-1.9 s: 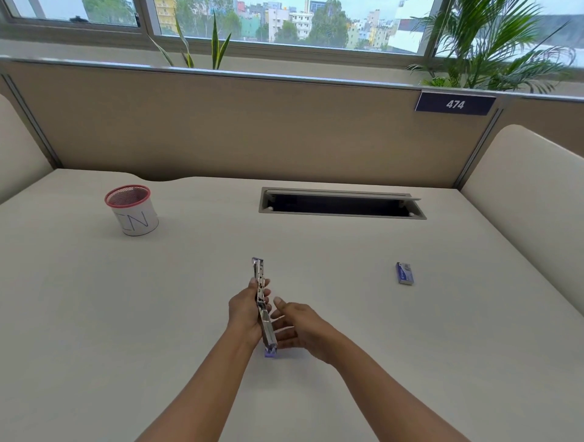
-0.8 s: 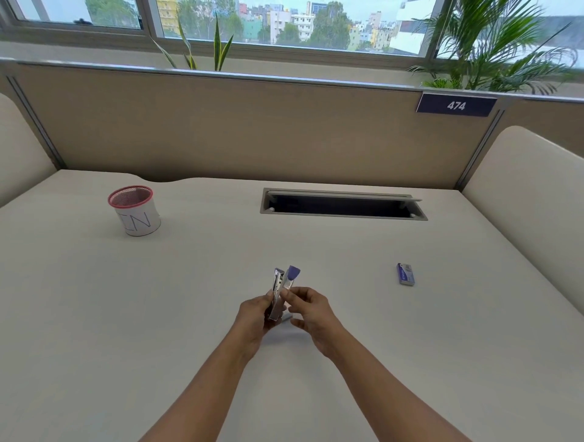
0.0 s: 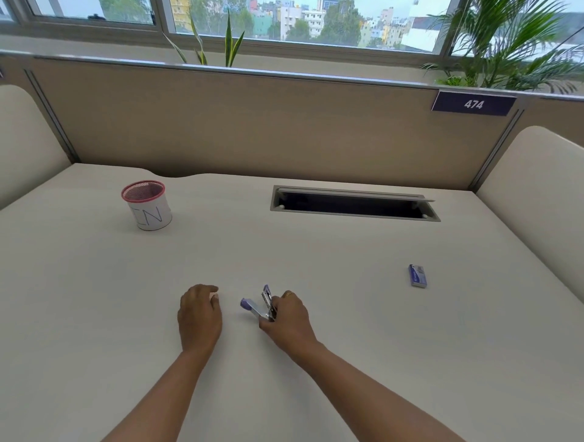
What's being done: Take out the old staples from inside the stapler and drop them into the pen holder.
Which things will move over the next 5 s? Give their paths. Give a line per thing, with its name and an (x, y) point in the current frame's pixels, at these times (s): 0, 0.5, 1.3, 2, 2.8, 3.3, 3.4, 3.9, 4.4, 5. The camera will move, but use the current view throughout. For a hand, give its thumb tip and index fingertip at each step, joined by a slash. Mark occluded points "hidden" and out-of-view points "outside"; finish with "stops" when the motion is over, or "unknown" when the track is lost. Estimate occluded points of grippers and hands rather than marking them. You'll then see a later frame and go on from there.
left hand: (209, 298)/(212, 292) (212, 304)/(204, 289) (211, 309)/(205, 295) (212, 308)/(205, 298) (214, 306)/(207, 306) (215, 309)/(208, 308) (215, 309)/(208, 309) (216, 307)/(210, 304) (170, 293)/(161, 282) (143, 282)/(129, 273)
right hand: (264, 314)/(276, 319) (254, 302)/(265, 299) (292, 313)/(300, 309) (289, 312)/(293, 306) (292, 312)/(296, 312) (305, 302)/(306, 304) (305, 305)/(307, 303) (302, 295)/(295, 296) (256, 286)/(255, 284) (168, 214)/(166, 216)

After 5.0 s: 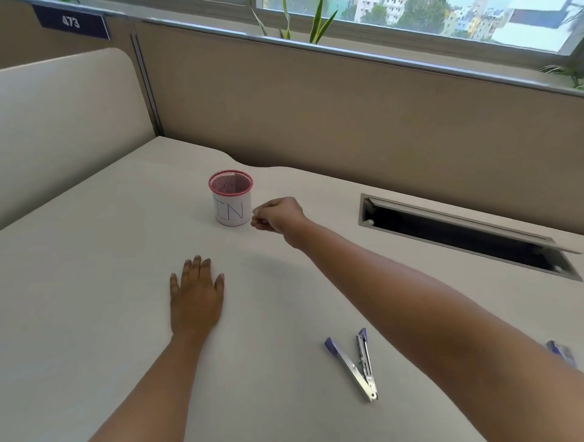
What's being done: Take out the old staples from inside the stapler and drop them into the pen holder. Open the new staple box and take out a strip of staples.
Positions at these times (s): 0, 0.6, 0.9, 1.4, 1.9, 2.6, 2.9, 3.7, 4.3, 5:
small blue staple box: (562, 354) (562, 354) (562, 354) (562, 354) (562, 354) (562, 354) (562, 354) (547, 350) (441, 375) (436, 403)
left hand: (217, 285)/(204, 271) (217, 278)/(204, 275) (217, 277)/(204, 274) (217, 277)/(203, 272) (219, 287)/(204, 278) (299, 347)/(288, 329) (315, 365)/(298, 351) (324, 368)/(301, 353) (318, 357)/(306, 331) (424, 388)/(415, 380)
right hand: (258, 217)/(255, 218) (242, 174)/(233, 174) (241, 172)/(231, 173) (233, 170)/(229, 163) (284, 250)/(284, 235) (410, 366)/(414, 339) (457, 378)/(467, 353) (523, 358)/(534, 342) (450, 392)/(432, 365) (431, 420)/(438, 387)

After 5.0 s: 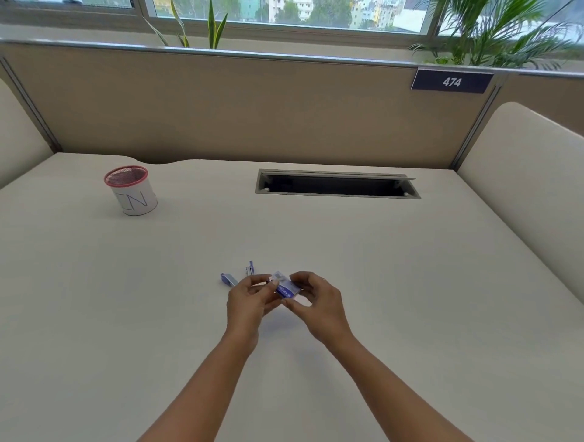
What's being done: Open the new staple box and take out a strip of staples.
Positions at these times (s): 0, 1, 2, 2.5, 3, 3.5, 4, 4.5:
left hand: (277, 279)/(273, 277) (267, 281)/(268, 282) (265, 279)/(266, 285) (269, 281)/(270, 286) (266, 283)/(268, 287) (265, 285)/(265, 289) (266, 282)/(265, 282) (271, 285)/(270, 276)
right hand: (283, 297)/(289, 277) (287, 294)/(288, 277) (293, 283)/(291, 279) (290, 288)/(296, 284) (292, 287)/(297, 288) (323, 276)/(313, 272) (299, 293)/(297, 284) (296, 292)/(297, 286)

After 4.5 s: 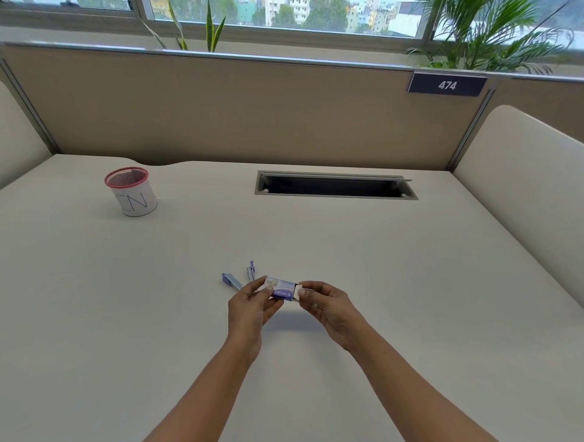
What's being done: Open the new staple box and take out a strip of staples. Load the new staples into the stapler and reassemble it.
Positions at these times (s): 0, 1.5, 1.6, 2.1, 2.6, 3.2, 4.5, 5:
silver stapler with blue tips: (242, 281) (242, 281) (242, 281) (242, 281) (242, 281) (242, 281) (251, 285) (281, 294)
small blue staple box: (282, 289) (291, 295) (292, 291) (292, 290) (315, 274) (374, 248) stops
left hand: (272, 284)/(271, 275) (285, 293)/(289, 300) (285, 294)/(288, 298) (287, 296)/(291, 296) (287, 286)/(289, 291) (276, 285)/(280, 290) (253, 283)/(243, 295) (279, 294)/(268, 302)
right hand: (298, 290)/(298, 285) (296, 285)/(295, 282) (284, 299)/(293, 281) (284, 304)/(299, 271) (312, 282)/(316, 273) (373, 256)/(376, 258) (285, 303)/(279, 300) (279, 287)/(296, 297)

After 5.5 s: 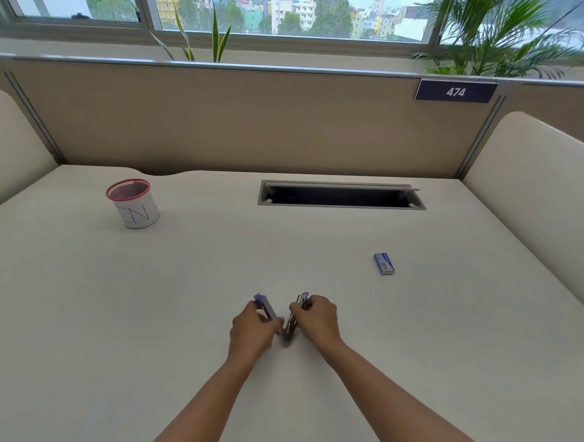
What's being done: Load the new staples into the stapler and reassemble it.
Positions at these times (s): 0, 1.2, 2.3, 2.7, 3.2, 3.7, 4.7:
silver stapler with blue tips: (284, 321) (273, 320) (273, 322) (271, 324) (272, 325) (273, 327) (269, 320)
left hand: (282, 319)/(270, 312) (275, 293)/(294, 303) (276, 288)/(284, 308) (278, 296)/(282, 310) (274, 296)/(283, 316) (272, 289)/(289, 309) (266, 283)/(279, 307)
right hand: (294, 305)/(302, 316) (280, 280)/(287, 269) (277, 298)/(279, 286) (276, 303)/(281, 294) (276, 306)/(278, 299) (279, 305)/(275, 304) (276, 315)/(276, 317)

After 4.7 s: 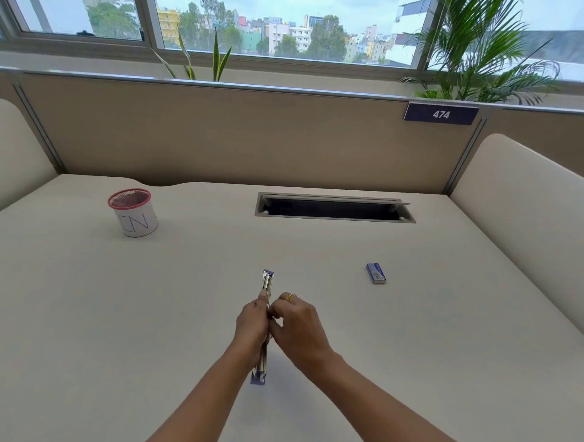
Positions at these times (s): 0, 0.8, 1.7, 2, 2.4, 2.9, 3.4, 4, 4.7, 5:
silver stapler with blue tips: (266, 326) (260, 320) (264, 329) (264, 332) (264, 334) (263, 332) (264, 333) (265, 333) (271, 335) (274, 336)
left hand: (263, 289)/(276, 313) (260, 292)/(280, 305) (274, 300)/(287, 318) (278, 304)/(289, 325) (281, 308)/(290, 330) (281, 309)/(289, 331) (283, 307)/(290, 330) (278, 309)/(289, 330) (279, 305)/(286, 324) (281, 304)/(289, 322)
right hand: (273, 320)/(273, 322) (295, 313)/(279, 298) (284, 296)/(288, 296) (279, 301)/(278, 299) (287, 302)/(280, 297) (284, 309)/(283, 303) (285, 310)/(280, 305) (295, 305)/(288, 303) (273, 307)/(270, 302) (278, 301)/(272, 303)

